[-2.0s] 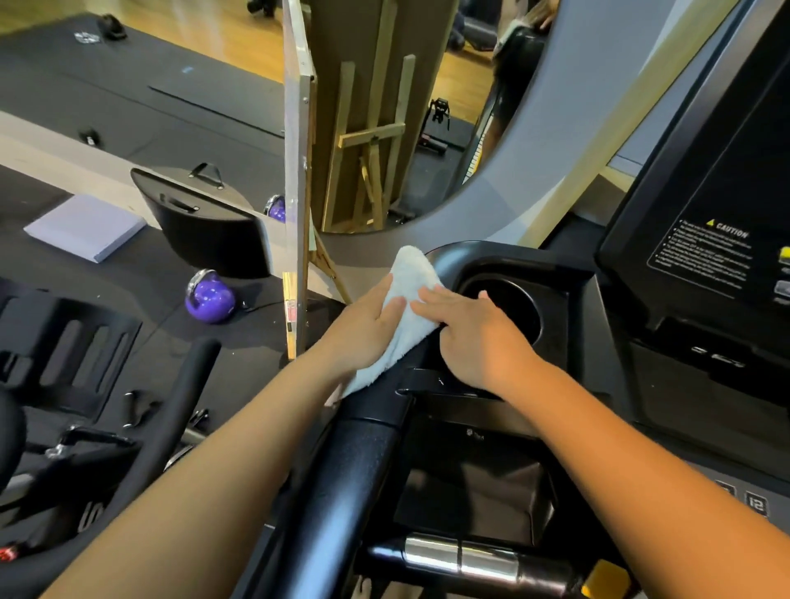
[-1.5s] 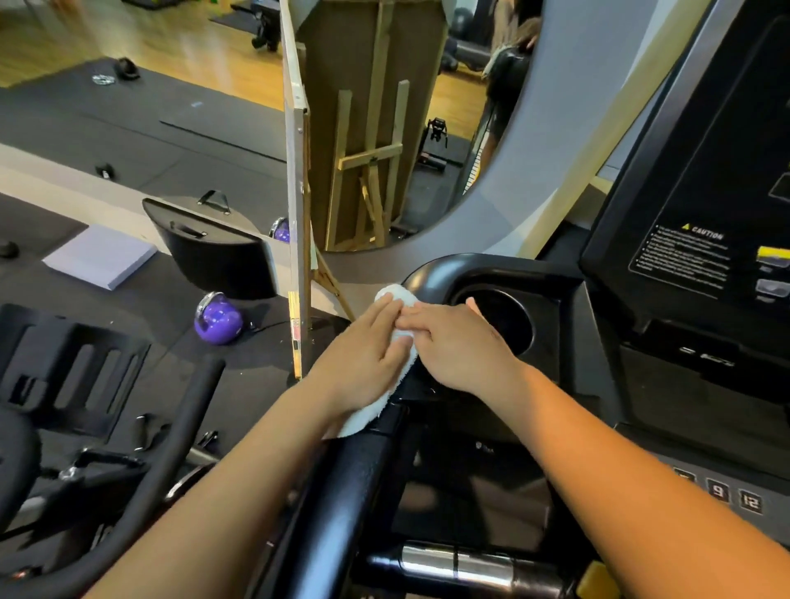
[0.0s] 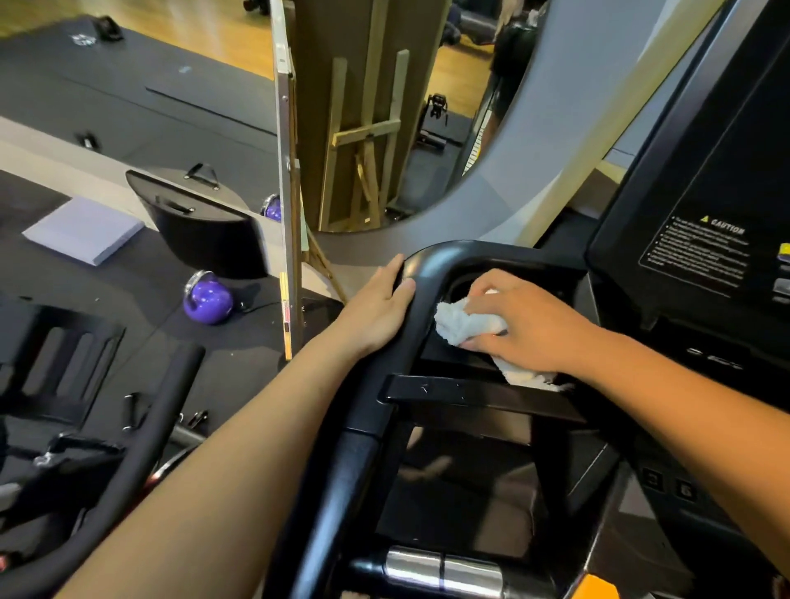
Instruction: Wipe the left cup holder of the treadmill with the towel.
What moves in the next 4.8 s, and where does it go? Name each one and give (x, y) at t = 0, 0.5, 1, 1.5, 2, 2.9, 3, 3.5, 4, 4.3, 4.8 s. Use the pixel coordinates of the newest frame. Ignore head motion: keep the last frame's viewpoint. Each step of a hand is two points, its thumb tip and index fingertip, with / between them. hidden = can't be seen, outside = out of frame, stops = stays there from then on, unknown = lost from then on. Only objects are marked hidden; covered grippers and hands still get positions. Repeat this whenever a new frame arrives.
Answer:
white towel: (475, 331) (478, 351) (458, 333) (465, 331) (472, 319) (472, 342) (478, 331) (507, 317) (528, 312) (526, 323) (499, 324)
left hand: (410, 277)/(402, 251) (409, 276)/(401, 250) (408, 275)/(402, 250) (410, 275)/(404, 249) (418, 285)/(427, 255) (393, 318)/(431, 282) (390, 320)/(430, 284) (442, 294)/(471, 260) (426, 285)/(456, 256) stops
right hand: (459, 350)/(461, 331) (499, 364)/(458, 355) (438, 350)/(448, 344) (446, 329)/(444, 316) (449, 316)/(444, 303) (460, 345)/(444, 335) (466, 326)/(453, 319) (494, 307)/(493, 297) (529, 321)/(521, 319) (535, 334)/(517, 340) (500, 336)/(511, 330)

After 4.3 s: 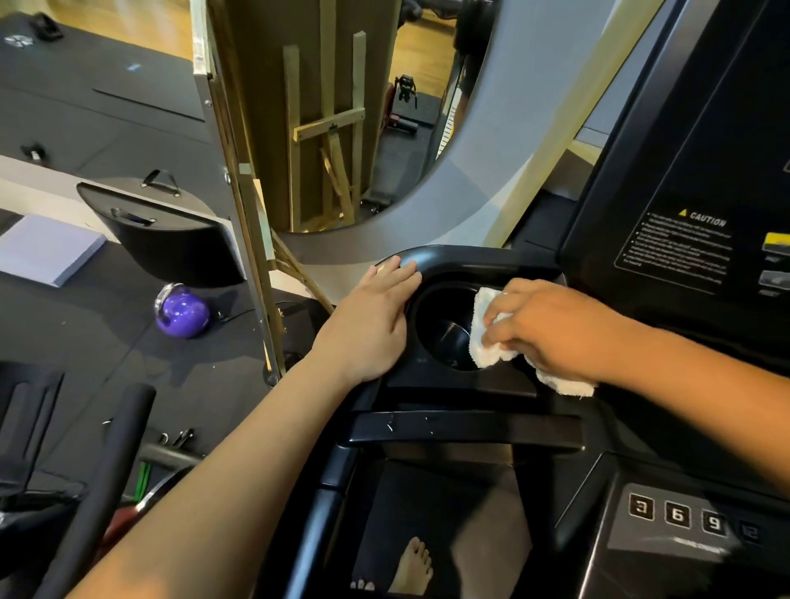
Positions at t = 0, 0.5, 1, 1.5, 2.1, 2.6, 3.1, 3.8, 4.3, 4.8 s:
white towel: (500, 332) (470, 340) (433, 339) (453, 351) (456, 348) (447, 350) (454, 351) (530, 312) (523, 363) (511, 367)
left hand: (389, 302)/(419, 269) (392, 301)/(418, 265) (390, 302)/(419, 265) (391, 300)/(417, 267) (389, 305)/(415, 286) (392, 304)/(417, 274) (396, 306)/(418, 286) (396, 299)/(419, 265) (395, 300)/(416, 269) (396, 302)/(419, 280)
right hand: (511, 344)/(491, 352) (471, 353)/(483, 344) (433, 353)/(434, 348) (464, 346)/(437, 348) (463, 344)/(428, 348) (427, 330)/(450, 342) (466, 345)/(423, 338) (564, 337)/(533, 326) (558, 382)/(486, 355) (550, 374)/(495, 386)

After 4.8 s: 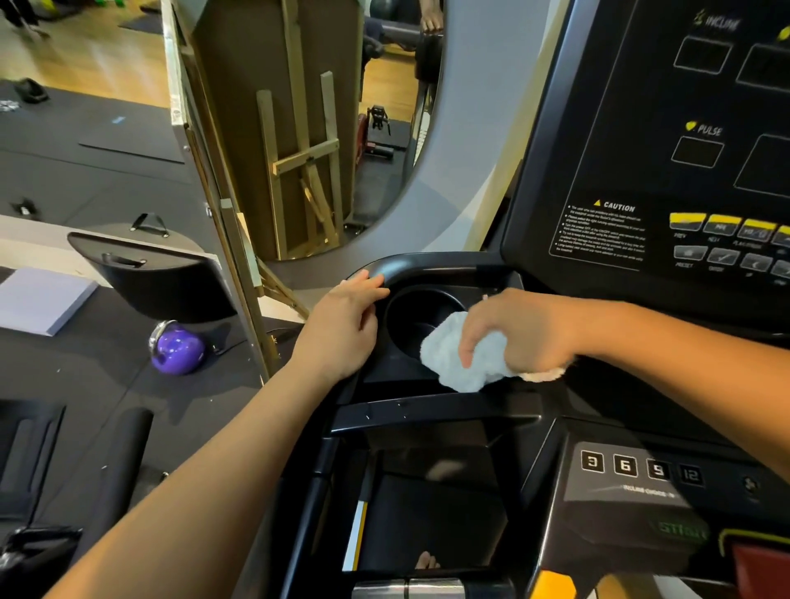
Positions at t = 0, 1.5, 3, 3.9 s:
white towel: (472, 353) (397, 312) (412, 310) (387, 338)
left hand: (368, 307)/(388, 286) (388, 302)/(401, 277) (383, 344)/(348, 294) (333, 358)/(334, 362)
right hand: (507, 356)/(458, 371) (413, 272)/(402, 224) (477, 301)/(465, 292) (487, 374)/(481, 374)

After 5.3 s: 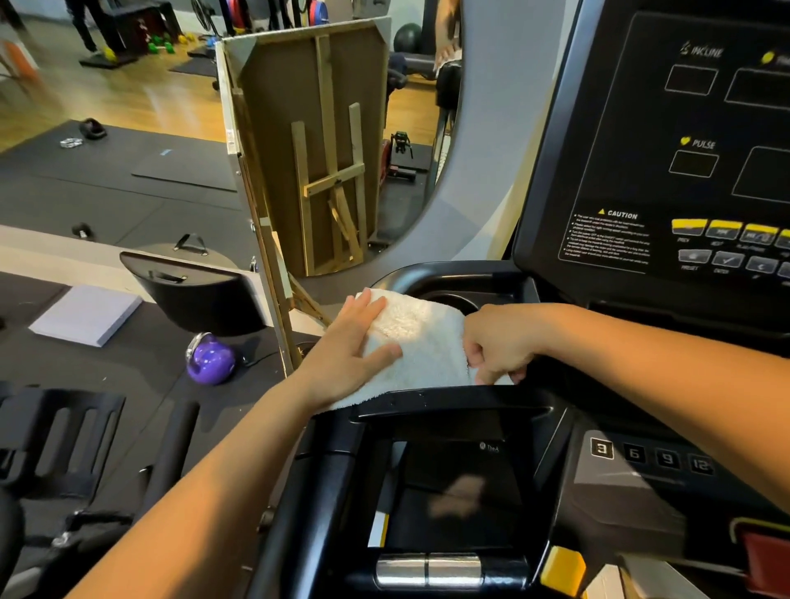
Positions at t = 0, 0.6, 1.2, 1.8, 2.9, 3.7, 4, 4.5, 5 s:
white towel: (417, 348) (416, 355) (394, 347) (416, 343) (447, 360) (398, 331) (406, 330) (421, 343) (477, 342)
left hand: (400, 343)/(387, 295) (399, 332)/(410, 343) (382, 325)/(392, 317) (413, 337)/(424, 328) (452, 339)/(460, 339) (382, 337)/(383, 302) (394, 334)/(397, 298) (415, 342)/(416, 341) (466, 342)/(460, 332)
right hand: (483, 378)/(496, 371) (438, 342)/(444, 329) (425, 377)/(431, 371) (448, 374)/(455, 372) (502, 368)/(519, 361) (431, 378)/(443, 372) (429, 378)/(431, 377) (449, 370)/(449, 364) (518, 314)/(508, 312)

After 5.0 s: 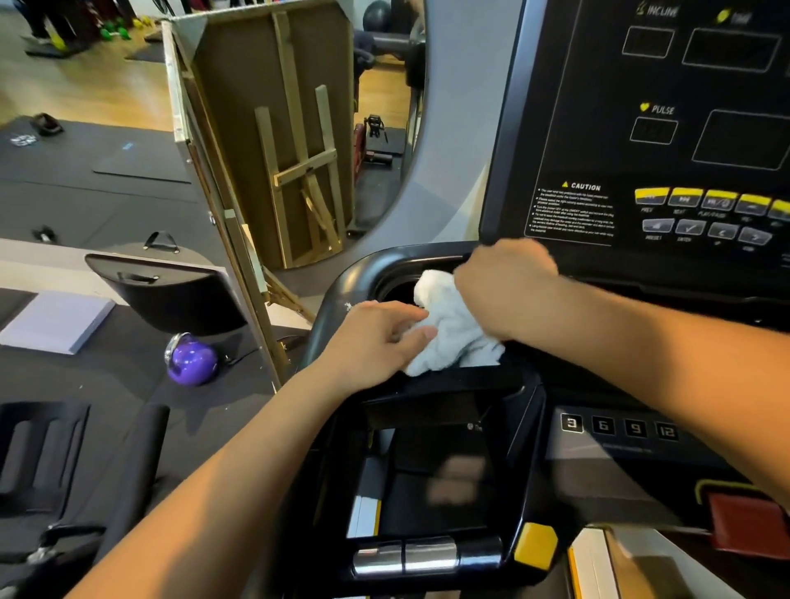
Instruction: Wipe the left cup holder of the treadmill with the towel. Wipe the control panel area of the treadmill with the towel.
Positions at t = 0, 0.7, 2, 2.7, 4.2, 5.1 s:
white towel: (447, 325) (398, 272) (415, 279) (414, 292) (348, 267) (484, 365)
left hand: (435, 325)/(431, 316) (405, 290)/(398, 264) (388, 295)/(383, 258) (375, 334)/(335, 262) (322, 257)/(307, 204) (472, 397)/(468, 346)
right hand: (486, 294)/(477, 293) (416, 270)/(407, 243) (479, 311)/(474, 304) (459, 321)/(469, 324) (395, 227)/(401, 201) (465, 370)/(455, 310)

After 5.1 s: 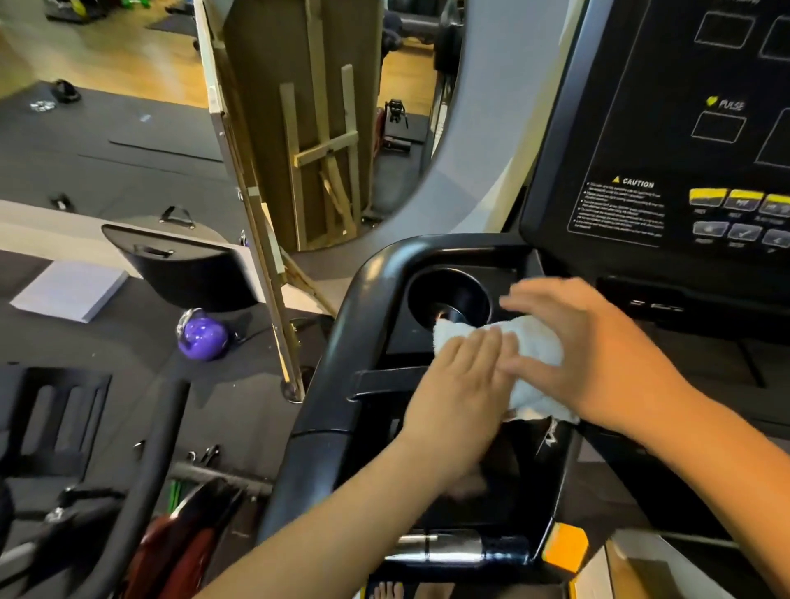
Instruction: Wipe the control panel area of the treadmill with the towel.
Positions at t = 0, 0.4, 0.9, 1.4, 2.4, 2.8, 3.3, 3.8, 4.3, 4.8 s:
white towel: (518, 361) (443, 375) (529, 375) (435, 390) (538, 383) (416, 386) (510, 389) (379, 394) (399, 391) (370, 332)
left hand: (502, 393)/(500, 340) (412, 404)/(429, 350) (511, 407)/(508, 341) (404, 402)/(413, 349) (518, 387)/(498, 376) (392, 410)/(407, 355) (493, 402)/(482, 360) (365, 422)/(362, 352) (426, 430)/(376, 341) (392, 339)/(377, 287)
right hand: (501, 365)/(494, 302) (442, 434)/(445, 372) (512, 414)/(523, 328) (450, 419)/(443, 369) (553, 378)/(551, 358) (413, 427)/(425, 355) (527, 393)/(513, 354) (398, 415)/(389, 374) (412, 401)/(396, 360) (367, 313)/(354, 290)

